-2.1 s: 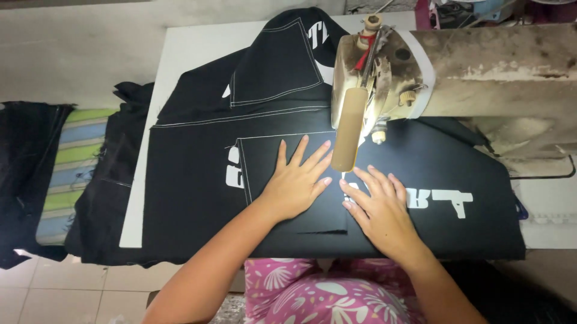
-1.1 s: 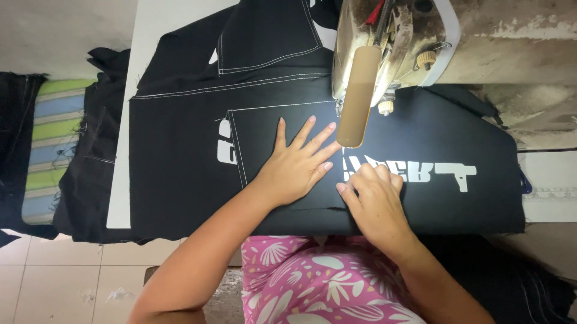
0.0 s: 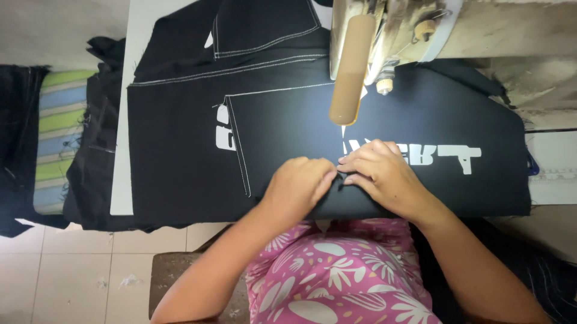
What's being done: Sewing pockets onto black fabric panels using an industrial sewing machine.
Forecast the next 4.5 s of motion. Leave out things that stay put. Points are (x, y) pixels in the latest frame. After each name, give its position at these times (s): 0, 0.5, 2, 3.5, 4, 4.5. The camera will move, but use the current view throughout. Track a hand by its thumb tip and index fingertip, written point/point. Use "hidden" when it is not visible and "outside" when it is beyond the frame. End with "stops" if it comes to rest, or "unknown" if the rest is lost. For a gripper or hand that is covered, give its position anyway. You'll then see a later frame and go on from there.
left hand: (332, 176)/(329, 176) (335, 169)/(335, 162) (324, 185)/(325, 171) (297, 138)/(294, 107) (318, 185)/(339, 182) (306, 184)/(337, 181)
right hand: (344, 177)/(343, 174) (341, 169)/(344, 170) (346, 177)/(338, 170) (348, 187)/(339, 177) (378, 181)/(357, 172) (370, 198)/(347, 179)

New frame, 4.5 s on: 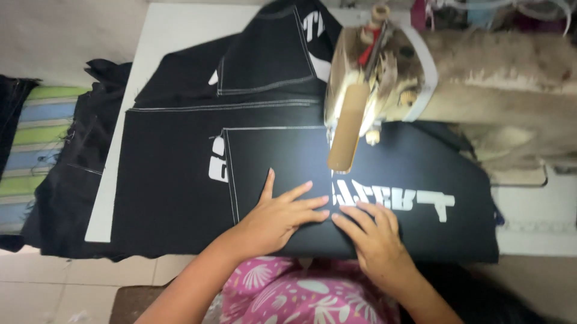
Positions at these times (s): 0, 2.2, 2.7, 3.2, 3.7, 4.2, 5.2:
black fabric panel with pockets and white lettering: (275, 157) (275, 105) (271, 103) (255, 160) (266, 180) stops
left hand: (296, 219)/(326, 218) (307, 136)/(323, 137) (302, 98)/(308, 91) (210, 169)/(177, 181) (246, 191)/(235, 167) (327, 184)/(323, 151) (321, 179)/(328, 156)

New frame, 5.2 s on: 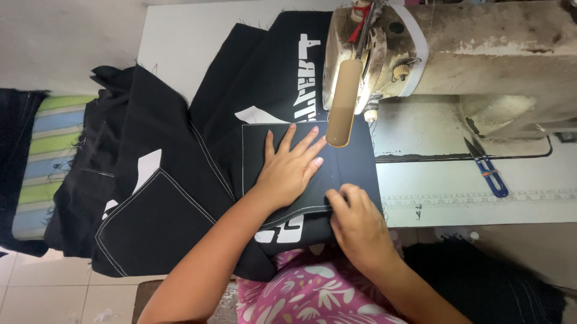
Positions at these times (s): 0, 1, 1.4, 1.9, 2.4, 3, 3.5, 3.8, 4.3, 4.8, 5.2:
black fabric panel with pockets and white lettering: (266, 164) (261, 165) (258, 164) (258, 147) (253, 151) (255, 150) (263, 145) (263, 145) (261, 139) (256, 114) (255, 102)
left hand: (319, 160)/(325, 139) (315, 179)/(322, 149) (288, 173)/(289, 140) (288, 150)/(289, 119) (173, 185)/(173, 156) (257, 158)/(253, 136) (302, 180)/(328, 173) (306, 185)/(329, 178) (307, 173)/(329, 166) (304, 145)/(324, 142) (301, 123)/(321, 123)
right hand: (336, 212)/(332, 199) (362, 234)/(332, 202) (359, 221)/(330, 207) (349, 197)/(329, 185) (330, 185)/(329, 180) (330, 187)/(329, 181) (337, 194)/(339, 175) (337, 197)/(336, 176) (344, 193)/(344, 174) (523, 150)/(558, 126) (523, 150)/(555, 129)

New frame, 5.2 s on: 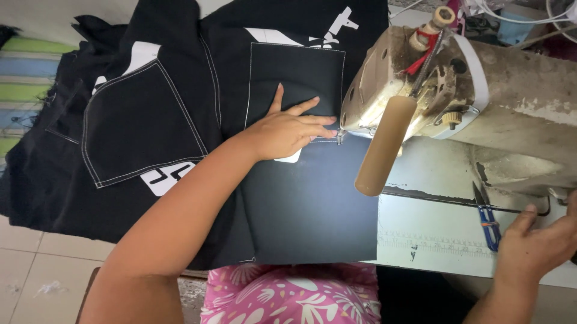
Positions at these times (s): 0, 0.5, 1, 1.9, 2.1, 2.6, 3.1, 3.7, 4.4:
black fabric panel with pockets and white lettering: (266, 99) (266, 95) (266, 94) (257, 125) (253, 134) (261, 165) (268, 169) (282, 184) (291, 194)
left hand: (313, 134)/(333, 137) (313, 132)/(333, 134) (311, 132)/(332, 132) (178, 138)/(187, 109) (177, 166)/(175, 133) (265, 178)/(274, 151) (274, 193)/(276, 164) (281, 211)/(286, 179) (327, 195)/(339, 162)

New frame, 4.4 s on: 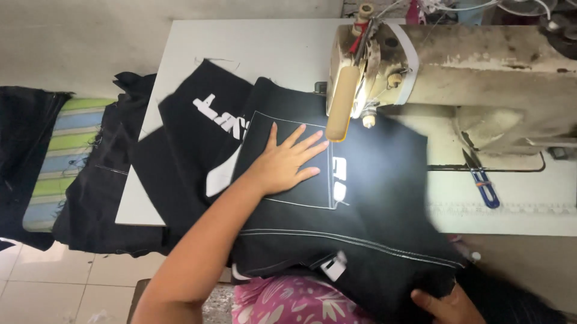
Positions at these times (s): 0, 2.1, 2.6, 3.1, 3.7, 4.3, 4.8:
black fabric panel with pockets and white lettering: (293, 180) (351, 206) (385, 180) stops
blue-handled thread snips: (481, 180) (481, 180) hidden hidden (511, 182) (509, 153) (509, 153)
left hand: (320, 171)/(327, 144) (305, 196)/(312, 166) (337, 196)/(340, 167) (337, 196)/(340, 165) (340, 196)/(342, 166) (340, 194)/(341, 164) (334, 205)/(333, 185)
right hand: (415, 292)/(421, 263) (415, 222)/(408, 191) (510, 155)/(503, 135) (524, 167)/(526, 154) (500, 190)/(504, 182) (458, 182)/(471, 155) (414, 209)/(396, 173)

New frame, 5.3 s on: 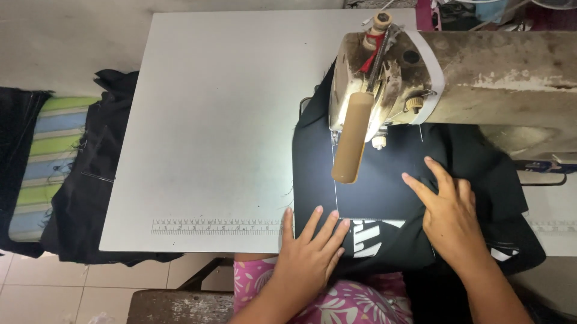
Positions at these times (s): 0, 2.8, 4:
black fabric panel with pockets and white lettering: (397, 176) (402, 162) (372, 201)
left hand: (342, 249)/(348, 221) (341, 210)/(342, 178) (332, 263)/(346, 239)

